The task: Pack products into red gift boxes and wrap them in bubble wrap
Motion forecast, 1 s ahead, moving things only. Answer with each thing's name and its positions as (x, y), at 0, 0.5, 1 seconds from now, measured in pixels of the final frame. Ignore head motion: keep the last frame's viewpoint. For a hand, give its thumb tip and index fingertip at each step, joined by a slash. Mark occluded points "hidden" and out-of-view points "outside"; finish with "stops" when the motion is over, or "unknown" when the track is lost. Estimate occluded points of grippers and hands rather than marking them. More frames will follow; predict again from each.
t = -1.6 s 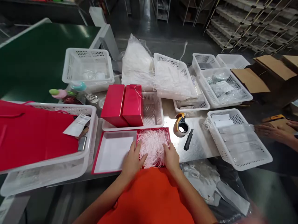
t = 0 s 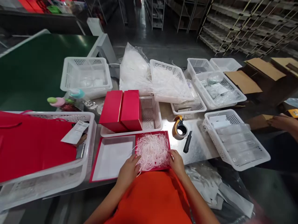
left hand: (138, 163)/(141, 157) (143, 173)/(144, 173) unknown
right hand: (171, 156)/(166, 152) (160, 169)/(159, 166) (160, 168)/(157, 163)

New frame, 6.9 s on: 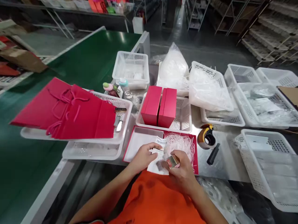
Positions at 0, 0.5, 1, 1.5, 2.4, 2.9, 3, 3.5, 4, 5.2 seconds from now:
small glossy bronze product box: (173, 161) (191, 148) (191, 159) (177, 162) (185, 149) (187, 149) (186, 153) (185, 172) (191, 148) (120, 136)
white barcode order slip: (158, 157) (172, 161) (165, 152) (162, 157) (167, 167) (165, 164) (165, 167) (166, 160) (168, 167) (53, 177)
left hand: (158, 155)/(162, 148) (171, 166)/(171, 164) (171, 157)/(166, 148) (165, 151)/(163, 149) (166, 159)/(161, 164) (163, 157)/(162, 148) (163, 158)/(164, 145) (159, 162)/(165, 157) (166, 156)/(162, 154) (40, 177)/(49, 178)
right hand: (167, 164)/(163, 165) (184, 150)/(179, 154) (176, 163)/(178, 156) (171, 165)/(168, 164) (178, 150)/(182, 161) (175, 151)/(176, 156) (174, 153)/(173, 155) (167, 173)/(169, 172) (184, 154)/(178, 152) (111, 143)/(109, 144)

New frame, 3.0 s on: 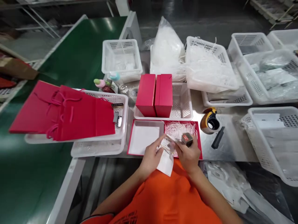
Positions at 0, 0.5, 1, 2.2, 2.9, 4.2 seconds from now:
small glossy bronze product box: (187, 140) (186, 159) (190, 135) (119, 131) (150, 133) (180, 135)
white barcode order slip: (166, 156) (165, 149) (168, 156) (65, 174) (134, 147) (138, 138)
left hand: (164, 148)/(164, 135) (160, 152)/(165, 147) (165, 146)/(162, 144) (52, 175)/(62, 175) (125, 139)/(122, 149) (122, 125)/(107, 105)
right hand: (174, 141)/(174, 143) (168, 162)/(169, 161) (184, 142)/(178, 140) (112, 138)/(111, 139) (137, 139)/(148, 144) (173, 142)/(174, 126)

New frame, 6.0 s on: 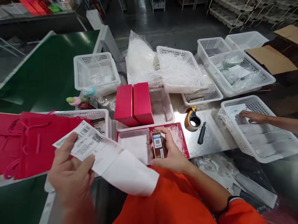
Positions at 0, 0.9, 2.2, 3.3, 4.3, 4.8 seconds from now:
small glossy bronze product box: (158, 146) (163, 145) (163, 145) (161, 151) (164, 149) (150, 148)
white barcode order slip: hidden (109, 162) (116, 161) (116, 162) (123, 163) (101, 164)
right hand: (148, 165)/(154, 130) (147, 153)/(168, 137) (147, 151)/(170, 138) (150, 151)/(153, 145) (153, 149)/(154, 146) (143, 150)/(147, 146)

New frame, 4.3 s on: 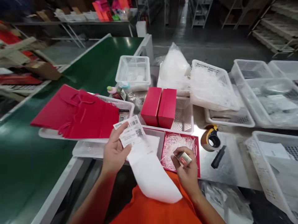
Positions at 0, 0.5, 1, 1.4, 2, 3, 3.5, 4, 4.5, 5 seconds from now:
small glossy bronze product box: (184, 159) (169, 152) (172, 151) (170, 153) (170, 163) (174, 157) (177, 153) (175, 157) stops
white barcode order slip: (143, 157) (135, 152) (145, 151) (144, 153) (155, 142) (154, 140) (148, 139) (140, 136) stops
left hand: (133, 142)/(125, 123) (131, 144)/(132, 145) (141, 149)/(142, 155) (143, 152)/(142, 156) (153, 167)/(145, 130) (144, 157)/(146, 162) (143, 157)/(142, 159) (141, 155)/(134, 154) stops
right hand: (173, 155)/(175, 153) (163, 152)/(165, 149) (167, 150)/(169, 145) (156, 159)/(164, 150) (163, 160)/(163, 162) (167, 152)/(169, 154) (166, 159)/(173, 147) (164, 174)/(175, 140) (160, 168)/(174, 139) (173, 168)/(177, 137)

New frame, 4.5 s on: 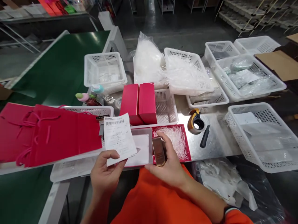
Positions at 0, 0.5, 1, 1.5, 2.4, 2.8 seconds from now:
small glossy bronze product box: (159, 151) (158, 150) (156, 159) (157, 157) (158, 150) (176, 146)
white barcode order slip: (119, 138) (120, 138) (121, 138) (122, 138) (128, 139) (117, 142)
left hand: (124, 157)/(116, 158) (125, 156)/(115, 157) (126, 156)/(115, 158) (126, 156)/(116, 157) (129, 153)/(124, 150) (122, 152)/(116, 150)
right hand: (144, 165)/(156, 132) (153, 162)/(158, 130) (145, 174)/(150, 142) (147, 170)/(155, 139) (147, 170)/(157, 134) (171, 149)/(176, 136)

